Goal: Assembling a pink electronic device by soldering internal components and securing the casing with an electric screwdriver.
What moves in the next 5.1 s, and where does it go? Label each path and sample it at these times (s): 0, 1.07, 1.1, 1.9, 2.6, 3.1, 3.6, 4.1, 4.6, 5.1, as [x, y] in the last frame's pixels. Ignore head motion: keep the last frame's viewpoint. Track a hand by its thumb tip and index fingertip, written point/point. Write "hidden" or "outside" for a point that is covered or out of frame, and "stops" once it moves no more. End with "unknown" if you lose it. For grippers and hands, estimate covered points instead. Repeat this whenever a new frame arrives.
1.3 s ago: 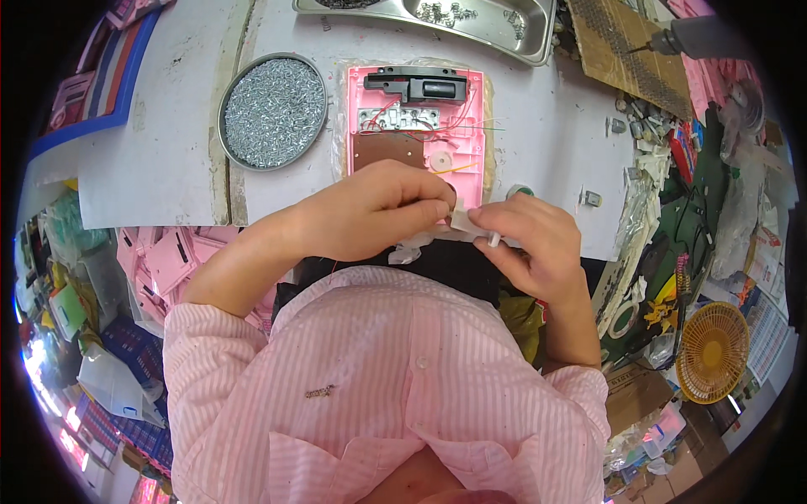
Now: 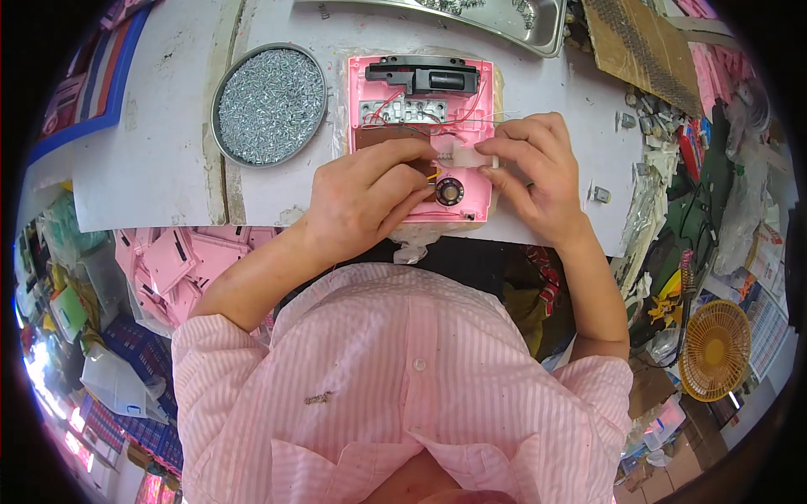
grey plastic latch: [627, 121] [576, 156] [581, 156] [619, 187] [544, 198] [504, 211] [494, 222] [481, 228] [533, 195] [481, 122]
bunch of thin wires: [460, 122] [460, 122] [460, 122] [460, 122] [460, 122] [460, 122] [460, 122] [460, 122] [486, 118] hidden
left hand: [419, 190]/[420, 181] [557, 138]/[541, 130] [561, 138]/[543, 133] [603, 16]/[594, 7] [460, 210]/[472, 204] [468, 219]/[466, 185] [459, 219]/[465, 216] [450, 215]/[452, 207] [465, 124]/[463, 115] [403, 124]/[402, 113]
right hand: [485, 173]/[484, 147] [552, 172]/[567, 134] [553, 178]/[571, 135] [597, 200]/[615, 166] [539, 206]/[540, 176] [496, 233]/[499, 180] [481, 232]/[498, 183] [463, 232]/[481, 209] [510, 200]/[531, 175] [481, 133]/[487, 111]

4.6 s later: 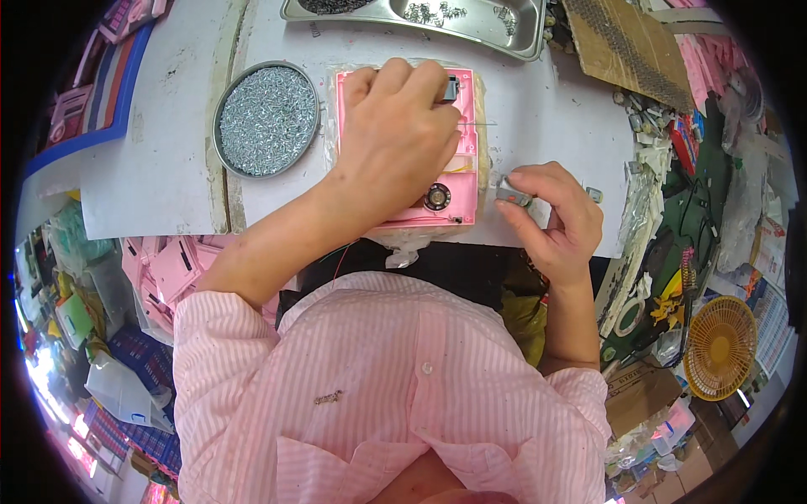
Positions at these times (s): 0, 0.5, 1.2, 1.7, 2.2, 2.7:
grey plastic latch: [513, 194] [463, 127] [454, 124] hidden hidden hidden
bunch of thin wires: [469, 123] hidden hidden [430, 124] [429, 122] [415, 125]
left hand: [449, 131]/[447, 123] [388, 133]/[387, 123] [399, 126]/[401, 115] [395, 148]/[404, 113] [398, 139]/[395, 125] [387, 128]/[382, 112]
right hand: [495, 202]/[513, 176] [465, 139]/[469, 117] [459, 136]/[459, 115] [429, 132]/[433, 122] [447, 133]/[448, 124] [427, 128]/[433, 122]

